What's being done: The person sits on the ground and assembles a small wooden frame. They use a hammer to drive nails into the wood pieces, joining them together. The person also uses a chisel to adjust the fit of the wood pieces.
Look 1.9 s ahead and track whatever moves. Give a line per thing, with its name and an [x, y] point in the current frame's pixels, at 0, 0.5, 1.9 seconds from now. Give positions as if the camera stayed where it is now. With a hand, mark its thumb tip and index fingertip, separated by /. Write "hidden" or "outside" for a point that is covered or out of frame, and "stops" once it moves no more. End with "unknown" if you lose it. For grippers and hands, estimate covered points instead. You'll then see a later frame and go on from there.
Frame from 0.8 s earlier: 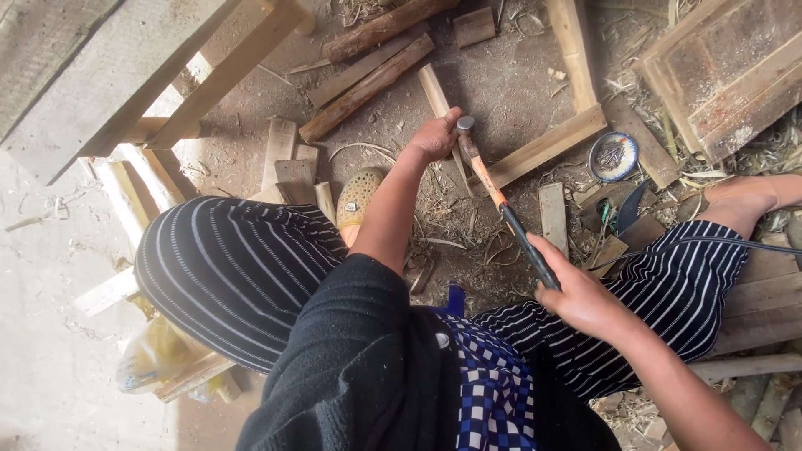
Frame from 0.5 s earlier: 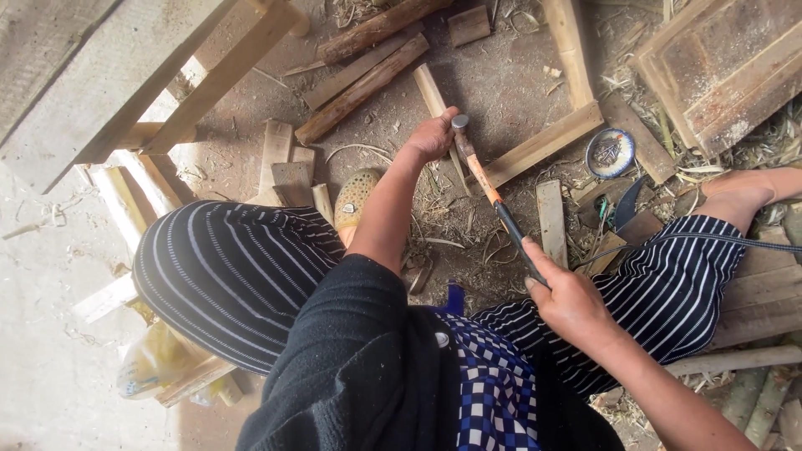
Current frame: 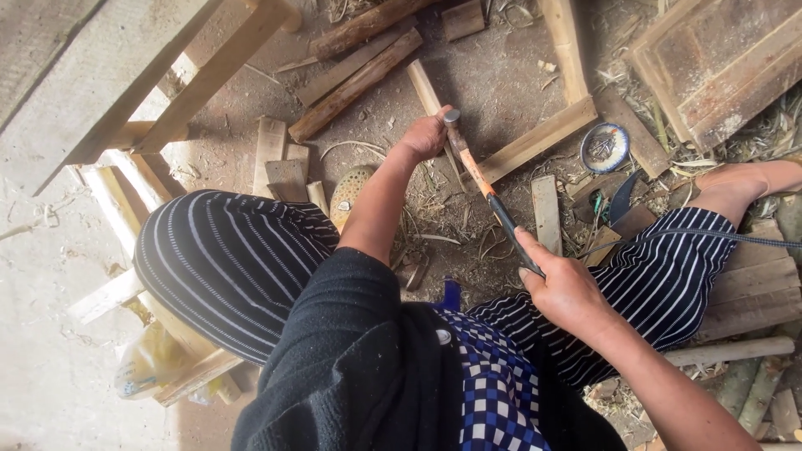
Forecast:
left hand: [449, 132]/[457, 120] [449, 101]/[429, 60] [450, 98]/[442, 95]

